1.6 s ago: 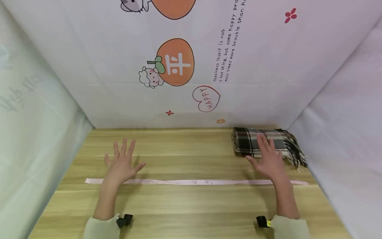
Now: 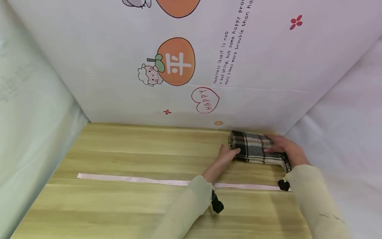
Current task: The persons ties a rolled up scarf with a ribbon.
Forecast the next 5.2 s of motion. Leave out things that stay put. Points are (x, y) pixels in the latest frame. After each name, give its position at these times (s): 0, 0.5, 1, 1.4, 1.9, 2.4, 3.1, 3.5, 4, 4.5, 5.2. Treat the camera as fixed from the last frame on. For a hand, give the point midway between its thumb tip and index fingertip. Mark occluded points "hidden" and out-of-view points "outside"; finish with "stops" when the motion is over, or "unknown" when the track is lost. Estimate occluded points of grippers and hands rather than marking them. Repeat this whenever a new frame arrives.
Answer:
rolled plaid scarf: (258, 148) (258, 149) (258, 149) (260, 149) (264, 148) (268, 147) (265, 157) (252, 167) (230, 174) (209, 179) (190, 186)
left hand: (235, 146) (244, 146) (247, 154) (245, 148) (252, 146) (253, 144) (246, 138) (237, 140) (220, 142) (203, 148) (186, 156)
right hand: (268, 142) (269, 144) (269, 145) (271, 146) (269, 146) (274, 146) (270, 149) (258, 158) (239, 164) (223, 169) (205, 175)

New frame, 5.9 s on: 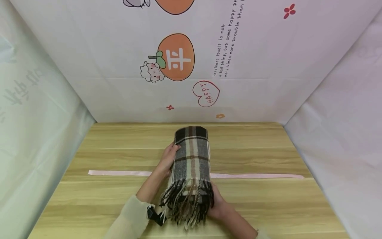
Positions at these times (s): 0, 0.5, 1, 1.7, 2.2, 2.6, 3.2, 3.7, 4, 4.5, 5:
rolled plaid scarf: (191, 170) (191, 177) (191, 179) (191, 178) (190, 178) (190, 163) (190, 157) stops
pink ribbon: (214, 176) (214, 176) (214, 176) (214, 176) (210, 174) (208, 161) (208, 156) stops
left hand: (183, 144) (183, 152) (185, 151) (181, 168) (183, 176) (182, 161) (145, 161) (117, 164) (120, 162) (156, 153) (162, 158)

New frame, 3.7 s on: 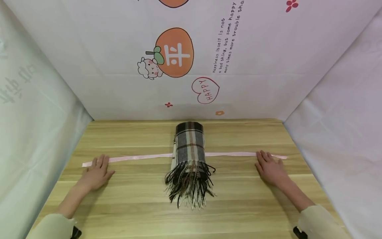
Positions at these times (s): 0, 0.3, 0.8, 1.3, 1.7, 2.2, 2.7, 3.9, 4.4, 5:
pink ribbon: (208, 154) (207, 154) (208, 154) (209, 155) (208, 155) (207, 153) (207, 150) (201, 144) (199, 142) (197, 140)
left hand: (116, 163) (118, 161) (155, 152) (161, 157) (163, 156) (163, 156) (170, 149) (184, 144) (187, 142) (190, 140)
right hand: (260, 158) (261, 156) (226, 150) (218, 154) (215, 156) (212, 153) (211, 151) (204, 145) (203, 142) (200, 140)

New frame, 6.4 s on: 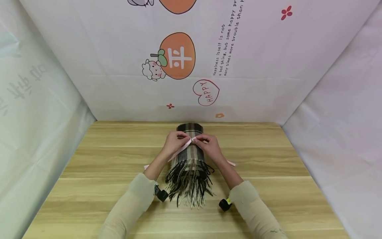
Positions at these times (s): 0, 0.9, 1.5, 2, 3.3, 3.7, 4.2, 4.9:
left hand: (194, 138) (195, 140) (195, 139) (195, 140) (194, 140) (195, 142) (189, 136) (183, 134)

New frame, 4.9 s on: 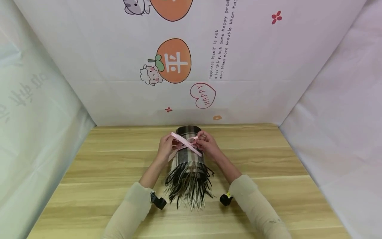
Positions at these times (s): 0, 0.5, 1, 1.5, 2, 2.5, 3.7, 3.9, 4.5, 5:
left hand: (181, 136) (166, 134) (146, 141) (141, 150) (175, 142) (186, 147) (181, 151) (180, 152) (175, 155) (178, 157)
right hand: (200, 139) (207, 136) (232, 136) (240, 146) (211, 139) (201, 145) (207, 149) (209, 151) (213, 154) (213, 158)

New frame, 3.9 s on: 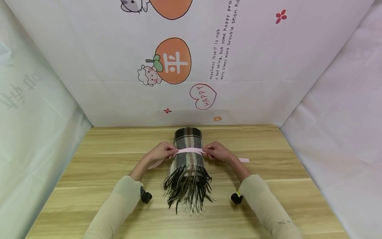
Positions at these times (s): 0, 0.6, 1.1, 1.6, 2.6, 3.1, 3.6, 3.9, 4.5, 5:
left hand: (179, 155) (173, 157) (177, 160) (177, 157) (177, 152) (176, 167) (171, 153) (172, 151) (174, 145) (181, 143)
right hand: (209, 154) (213, 157) (213, 161) (212, 159) (210, 150) (207, 162) (209, 145) (209, 140) (212, 136) (202, 137)

